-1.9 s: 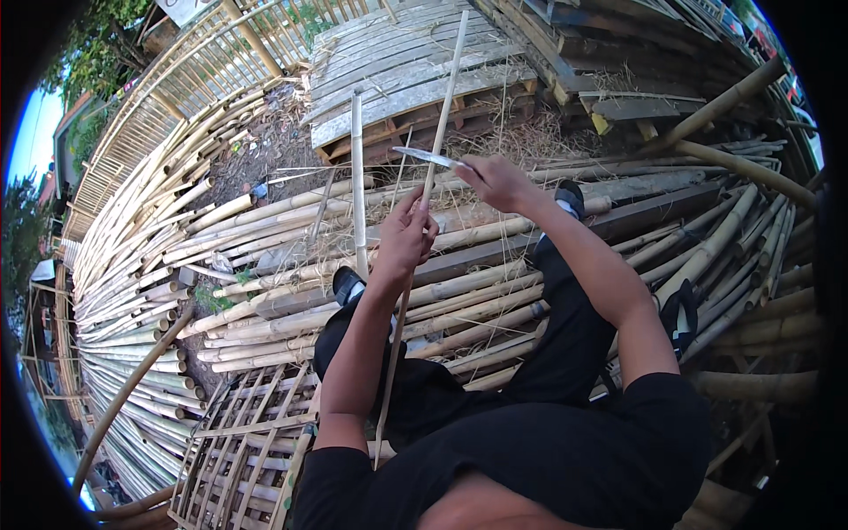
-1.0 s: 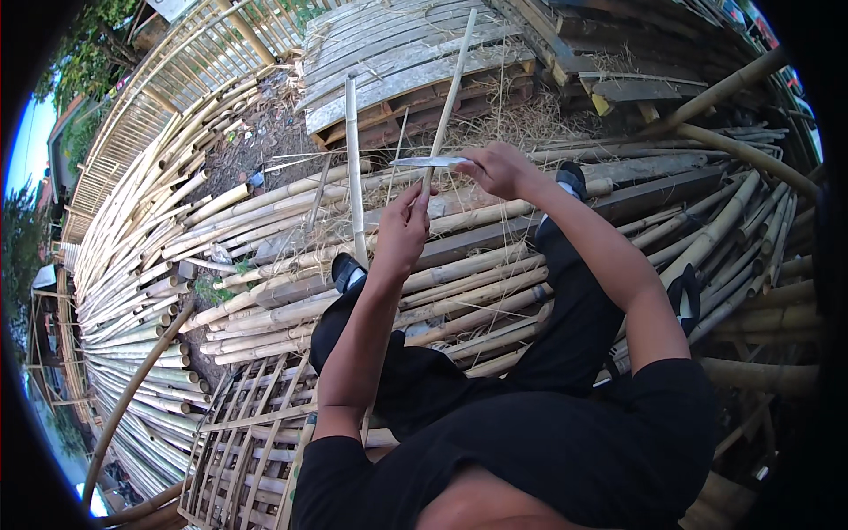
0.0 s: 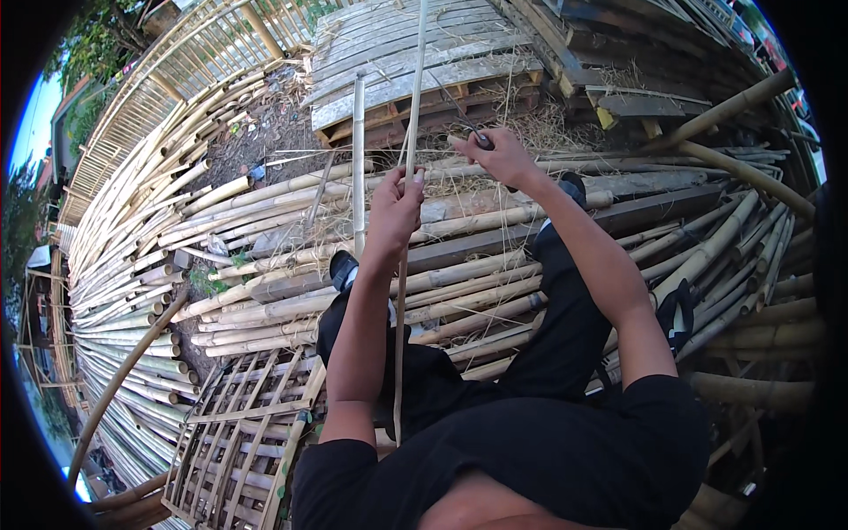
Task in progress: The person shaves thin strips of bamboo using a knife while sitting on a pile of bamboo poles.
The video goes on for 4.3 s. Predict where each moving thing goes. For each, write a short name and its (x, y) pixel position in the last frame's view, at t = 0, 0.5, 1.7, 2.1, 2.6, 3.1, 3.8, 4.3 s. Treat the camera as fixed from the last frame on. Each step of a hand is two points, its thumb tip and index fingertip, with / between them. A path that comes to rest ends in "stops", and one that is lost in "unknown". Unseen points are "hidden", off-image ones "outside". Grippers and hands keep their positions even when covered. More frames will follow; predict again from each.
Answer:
knife with black handle: (473, 130) (493, 130) (489, 130) (486, 131) (485, 129) (467, 134) (497, 125) (508, 115)
long thin bamboo strip: (407, 215) (413, 216) (412, 215) (414, 216) (415, 215) (433, 215) (453, 215) (452, 209)
left hand: (422, 173)/(425, 170) (433, 175)/(431, 170) (437, 181)/(433, 177) (437, 182)/(435, 178) (439, 183)/(435, 177) (454, 204)/(437, 175) (471, 222)/(461, 233) (461, 196)/(463, 205)
right hand: (455, 148)/(471, 159) (523, 127)/(502, 171) (486, 134)/(492, 169) (477, 137)/(488, 166) (465, 136)/(481, 166) (445, 147)/(450, 161) (467, 126)/(471, 140) (478, 118)/(481, 132)

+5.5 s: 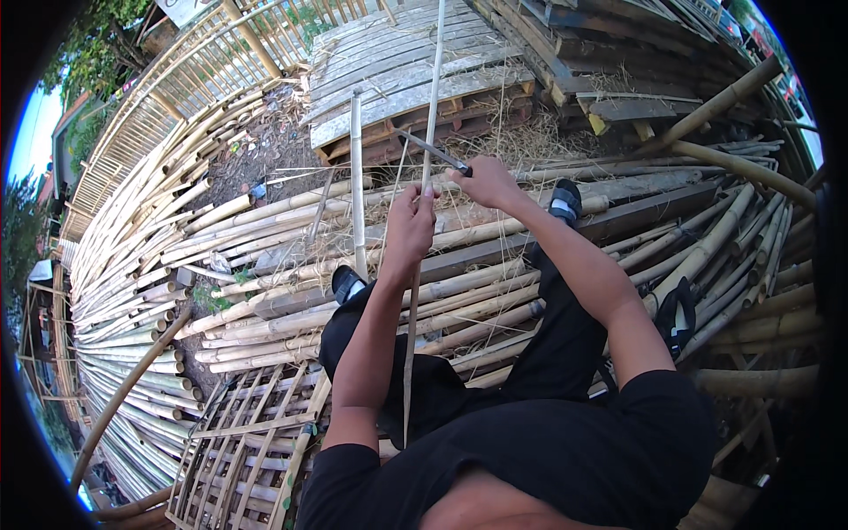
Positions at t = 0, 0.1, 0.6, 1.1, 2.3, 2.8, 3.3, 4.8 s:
knife with black handle: (444, 158) (439, 166) (442, 180) (450, 163) (433, 182) (428, 190) (437, 180) (457, 147)
long thin bamboo strip: (423, 219) (421, 219) (422, 222) (421, 222) (413, 226) (414, 229) stops
left hand: (432, 189)/(436, 196) (429, 188)/(434, 196) (436, 192)/(439, 193) (437, 194)/(439, 192) (423, 199)/(419, 195) (424, 201)/(422, 203) (425, 203)/(427, 203) (420, 218)/(422, 218)
right hand: (451, 177)/(473, 188) (450, 180)/(470, 187) (454, 189)/(463, 190) (467, 171)/(473, 174) (455, 189)/(462, 188) (453, 203)/(460, 201) (463, 190)/(470, 189) (482, 162)/(490, 157)

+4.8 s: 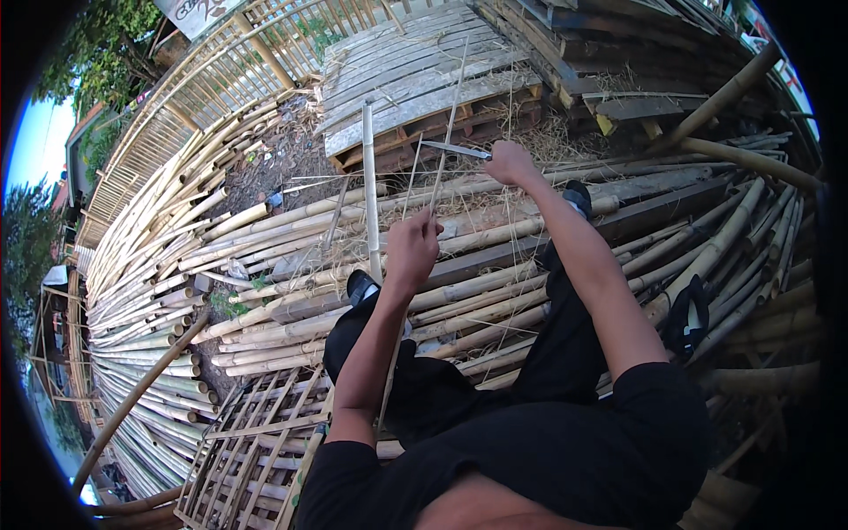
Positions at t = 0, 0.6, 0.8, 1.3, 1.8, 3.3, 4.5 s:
knife with black handle: (468, 151) (455, 169) (461, 168) (514, 113) (480, 128) (458, 156) (484, 151)
long thin bamboo strip: (425, 236) (432, 228) (430, 233) (444, 234) (451, 221) (424, 240) (429, 249)
left hand: (432, 220)/(434, 220) (439, 216)/(443, 210) (436, 219)/(440, 215) (452, 225)/(458, 221) (465, 207)/(458, 204) (434, 211)/(437, 224) (440, 209)/(443, 224)
right hand: (492, 165)/(500, 161) (473, 179)/(482, 181) (480, 173)/(489, 173) (498, 116)/(496, 141) (459, 141)/(460, 159) (478, 170)/(487, 171) (482, 156)/(491, 162)

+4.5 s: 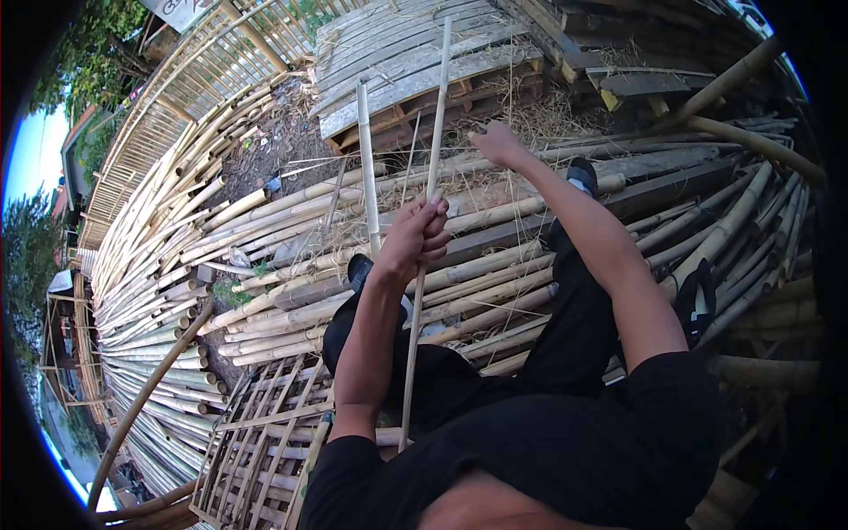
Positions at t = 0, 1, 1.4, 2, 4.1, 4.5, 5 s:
knife with black handle: (482, 129) (435, 169) (493, 100) (449, 149) (476, 117) (478, 117) (495, 120)
long thin bamboo strip: (425, 236) (418, 223) (419, 221) (419, 230) (422, 241) (428, 247) (437, 248)
left hand: (436, 193)/(439, 209) (422, 184)/(432, 189) (425, 196)/(435, 198) (422, 193)/(435, 185) (431, 203)/(444, 200) (439, 212)/(450, 213) (445, 219)/(453, 223)
right hand: (480, 134)/(490, 139) (459, 178)/(469, 175) (507, 120)/(518, 126) (471, 161)/(481, 156) (498, 135)/(507, 134) (494, 136)/(504, 134) (512, 132)/(519, 132)

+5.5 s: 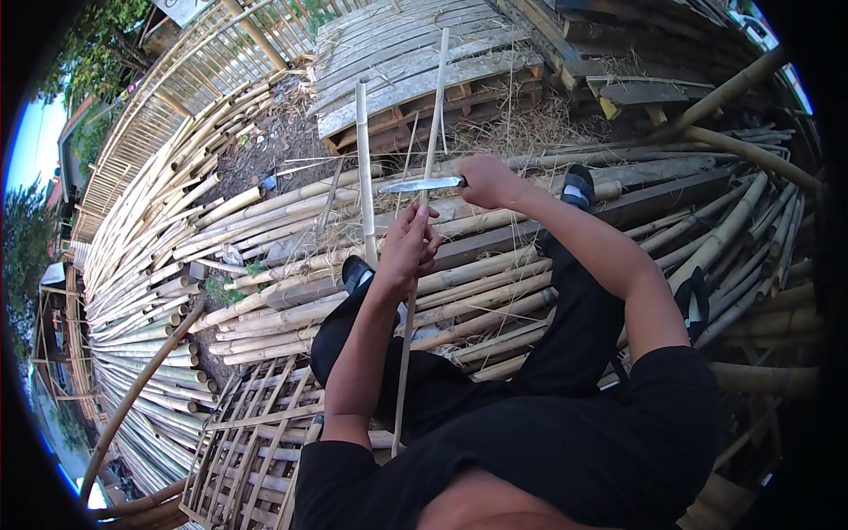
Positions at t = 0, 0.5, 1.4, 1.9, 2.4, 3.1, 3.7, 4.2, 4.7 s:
knife with black handle: (439, 183) (488, 113) (485, 139) (533, 95) (432, 192) (425, 188) (440, 162) (449, 152) (455, 145)
left hand: (426, 208)/(438, 216) (440, 211)/(441, 235) (433, 214)/(433, 236) (420, 223)/(420, 246) (419, 227)/(420, 249) (421, 222)/(424, 244) (420, 226)/(421, 248) (425, 232)/(424, 256) (428, 231)/(427, 255)
right hand: (463, 187)/(468, 185) (503, 121)/(512, 129) (472, 158)/(485, 168) (534, 116)/(541, 126) (458, 173)/(464, 174) (454, 187)/(462, 182) (461, 173)/(470, 173) (473, 158)/(482, 160) (481, 153)/(488, 154)

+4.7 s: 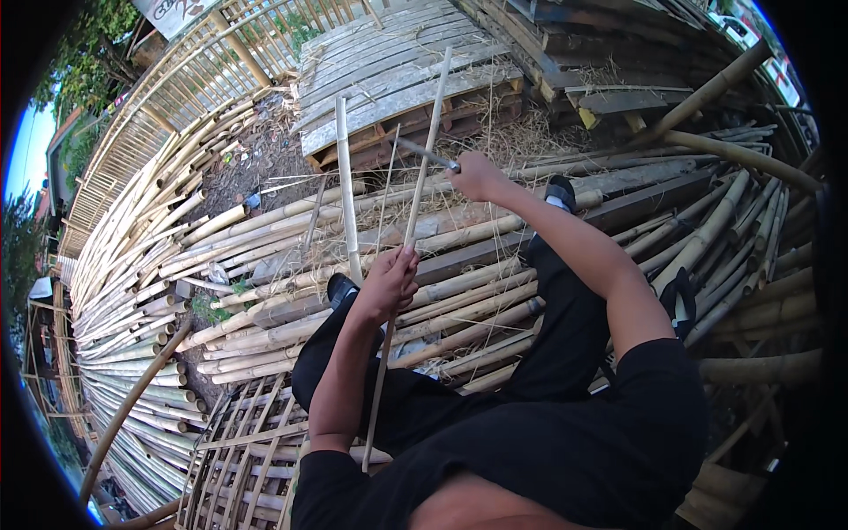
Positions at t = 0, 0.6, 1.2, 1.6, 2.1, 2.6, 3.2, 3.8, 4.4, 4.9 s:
knife with black handle: (439, 160) (484, 111) (471, 123) (469, 149) (462, 138) (439, 151) (446, 134) (461, 120) (412, 161) (410, 171)
long thin bamboo strip: (405, 260) (400, 249) (429, 238) (413, 241) (411, 237) (408, 236) (406, 238) (427, 243) (410, 249) (408, 255)
left hand: (414, 245)/(414, 269) (403, 232)/(413, 252) (436, 194)/(462, 204) (419, 182)/(438, 182) (419, 181)/(431, 180) (408, 179)/(427, 174) (404, 185)/(431, 192) (422, 186)/(443, 200) (410, 187)/(427, 197) (414, 188)/(422, 194)
right hand: (464, 167)/(471, 168) (461, 116)/(458, 139) (445, 138)/(437, 162) (450, 156)/(456, 170) (456, 163)/(455, 172) (444, 159)/(449, 168) (446, 146)/(448, 164) (440, 145)/(447, 159) (431, 172)/(441, 181) (431, 179)/(440, 182)

